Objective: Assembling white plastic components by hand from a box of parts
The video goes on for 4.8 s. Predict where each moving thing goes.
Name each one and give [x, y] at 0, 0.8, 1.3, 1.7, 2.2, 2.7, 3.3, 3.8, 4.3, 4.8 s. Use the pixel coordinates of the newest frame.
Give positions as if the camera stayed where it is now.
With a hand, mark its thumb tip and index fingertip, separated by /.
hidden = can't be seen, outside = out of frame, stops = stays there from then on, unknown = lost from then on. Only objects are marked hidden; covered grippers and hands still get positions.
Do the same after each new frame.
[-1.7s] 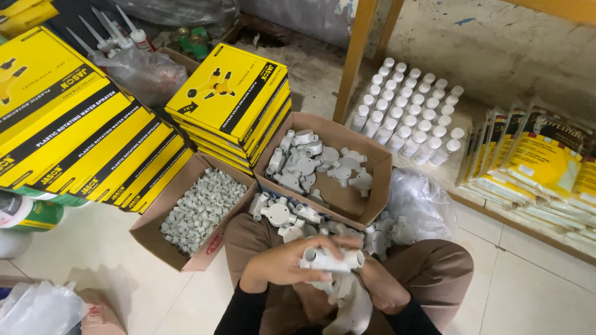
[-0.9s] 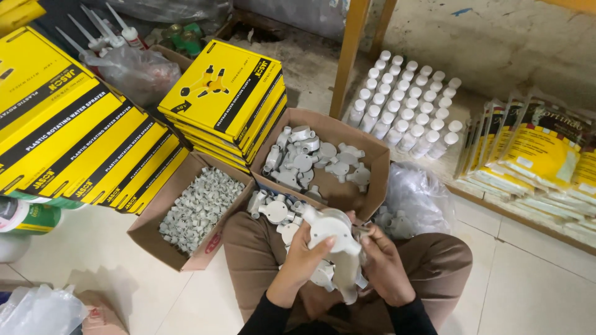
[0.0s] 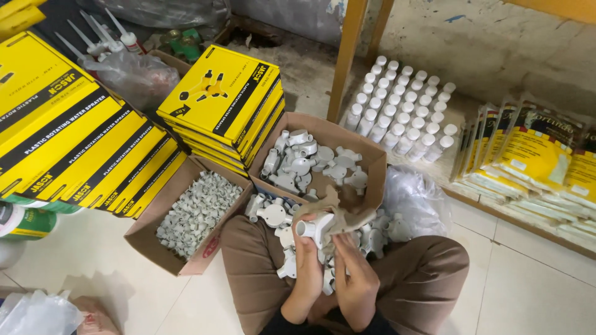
white round plastic junction box: [321, 230] [335, 225] [338, 231] [337, 243] [321, 236] [320, 260] [316, 265] [326, 258] [325, 248] [333, 230]
beige wiping cloth: [343, 219] [347, 245] [353, 249] [352, 239] [342, 267] [334, 240] [335, 248] [349, 252] [328, 276] [327, 273]
left hand: [304, 239]/[318, 218] [314, 228]/[335, 205] [335, 247]/[330, 212] [349, 254]/[341, 229] [327, 233]/[305, 224] [322, 242]/[313, 221] [323, 268]/[300, 230] [313, 260]/[306, 236] [313, 265]/[308, 242] [312, 254]/[314, 225]
right hand: [339, 252]/[335, 237] [341, 249]/[342, 242] [367, 224]/[365, 217] [362, 236]/[348, 231] [353, 239]/[352, 239] [339, 247]/[340, 240] [336, 239]/[336, 234] [346, 262]/[350, 246] [330, 282]/[328, 267] [330, 286]/[318, 276]

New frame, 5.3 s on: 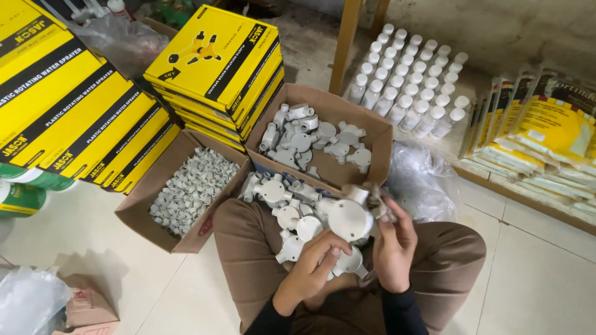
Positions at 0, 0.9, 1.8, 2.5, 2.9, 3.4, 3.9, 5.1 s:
white round plastic junction box: [350, 219] [325, 234] [316, 254] [321, 247] [335, 213] [320, 197] stops
beige wiping cloth: [376, 209] [340, 229] [347, 258] [335, 292] [342, 268] [365, 261] [368, 207] [359, 188]
left hand: [337, 248]/[351, 253] [310, 240]/[317, 210] [302, 225]/[315, 219] [295, 229]/[298, 224] [319, 216]/[323, 210] [298, 191]/[305, 186] [333, 150]/[333, 150] [340, 145]/[325, 146]
right hand: [384, 221]/[387, 203] [333, 258]/[330, 256] [341, 256]/[342, 252] [351, 254]/[340, 253] [344, 233]/[334, 228] [374, 222]/[374, 225] [345, 164]/[343, 164] [337, 156]/[338, 165]

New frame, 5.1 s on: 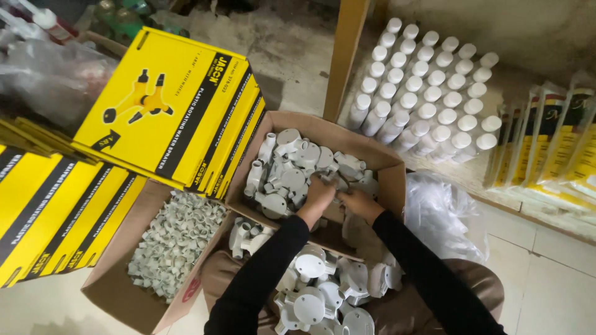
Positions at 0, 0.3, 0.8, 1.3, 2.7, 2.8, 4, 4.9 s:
beige wiping cloth: [363, 233] [370, 242] outside outside outside outside outside outside
white round plastic junction box: [333, 181] [330, 187] outside outside outside outside outside outside
left hand: [336, 177]/[319, 175] [328, 189]/[312, 185] outside outside outside outside outside outside
right hand: [334, 193]/[336, 203] [376, 219]/[374, 214] outside outside outside outside outside outside

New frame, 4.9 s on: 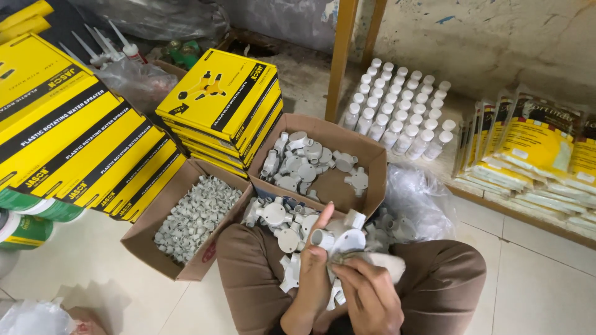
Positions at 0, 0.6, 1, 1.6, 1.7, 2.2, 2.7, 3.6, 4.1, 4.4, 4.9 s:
beige wiping cloth: [374, 265] [355, 267] [373, 261] [369, 259] [371, 256] [360, 250] [355, 255] [359, 258] [375, 270] [353, 281] [346, 282]
white round plastic junction box: [345, 243] [337, 247] [343, 242] [335, 246] [338, 255] [334, 253] [329, 240] [334, 255] [344, 266] [342, 250] [342, 247]
left hand: [317, 243]/[331, 208] [301, 246]/[328, 208] [302, 245]/[336, 222] [336, 242]/[326, 217] [340, 247]/[330, 221] [333, 246]/[326, 227] [312, 226]/[321, 212] [316, 245]/[333, 211] [323, 255]/[341, 222] [318, 243]/[335, 208] [315, 239]/[333, 206]
right hand: [342, 270]/[339, 262] [340, 271]/[338, 264] [331, 267]/[331, 260] [360, 269]/[359, 266] [362, 258]/[363, 256] [362, 244]/[354, 244] [344, 272]/[331, 272] [350, 254]/[351, 253] [359, 255]/[364, 259] [344, 276]/[344, 282] [336, 274]/[337, 284]

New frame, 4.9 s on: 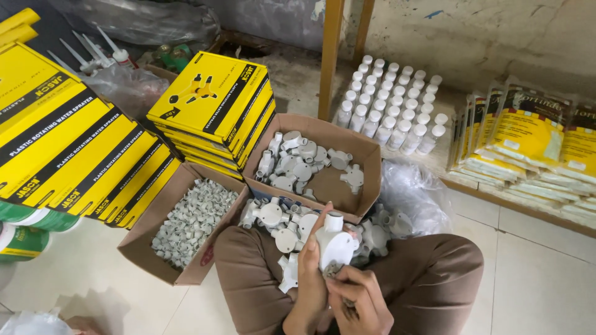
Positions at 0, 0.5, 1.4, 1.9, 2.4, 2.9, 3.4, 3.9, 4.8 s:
beige wiping cloth: [341, 281] [343, 279] [355, 252] [354, 250] [359, 271] [351, 244] [353, 268] [353, 257] [342, 269]
white round plastic junction box: [336, 246] [324, 249] [330, 255] [327, 254] [337, 256] [324, 256] [325, 255] [326, 257] [321, 237]
left hand: [308, 239]/[327, 205] [299, 247]/[315, 211] [306, 246]/[327, 215] [303, 246]/[321, 215] [339, 261]/[335, 224] [327, 260]/[328, 243] [330, 254]/[335, 236] [325, 250]/[326, 239] [295, 233]/[303, 213]
right hand: [331, 273]/[332, 283] [333, 269]/[333, 273] [350, 248]/[351, 252] [341, 245]/[344, 246] [378, 250]/[378, 252] [368, 266]/[357, 273] [357, 255]/[351, 259] [353, 252]/[351, 250] [336, 259]/[338, 258]

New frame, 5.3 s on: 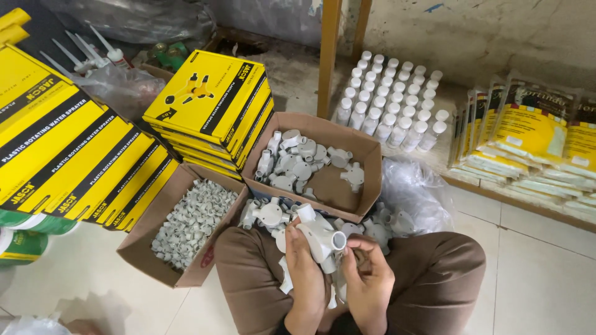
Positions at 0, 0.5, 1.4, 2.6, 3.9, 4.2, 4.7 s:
beige wiping cloth: [346, 265] [344, 259] [369, 240] [372, 281] [360, 264] [358, 262] [347, 269]
white round plastic junction box: [319, 237] [322, 244] [334, 258] [331, 260] [334, 238] [334, 239] [325, 245]
left hand: [292, 231]/[307, 218] [326, 259]/[320, 222] [313, 256]/[328, 235] [309, 246]/[329, 242] [311, 228]/[345, 222] [306, 236]/[349, 226] [303, 257]/[317, 226]
right hand: [346, 250]/[345, 245] [344, 246]/[342, 244] [369, 253]/[365, 254] [357, 275]/[345, 271] [371, 259]/[371, 248] [348, 264]/[347, 262] [341, 269]/[342, 267]

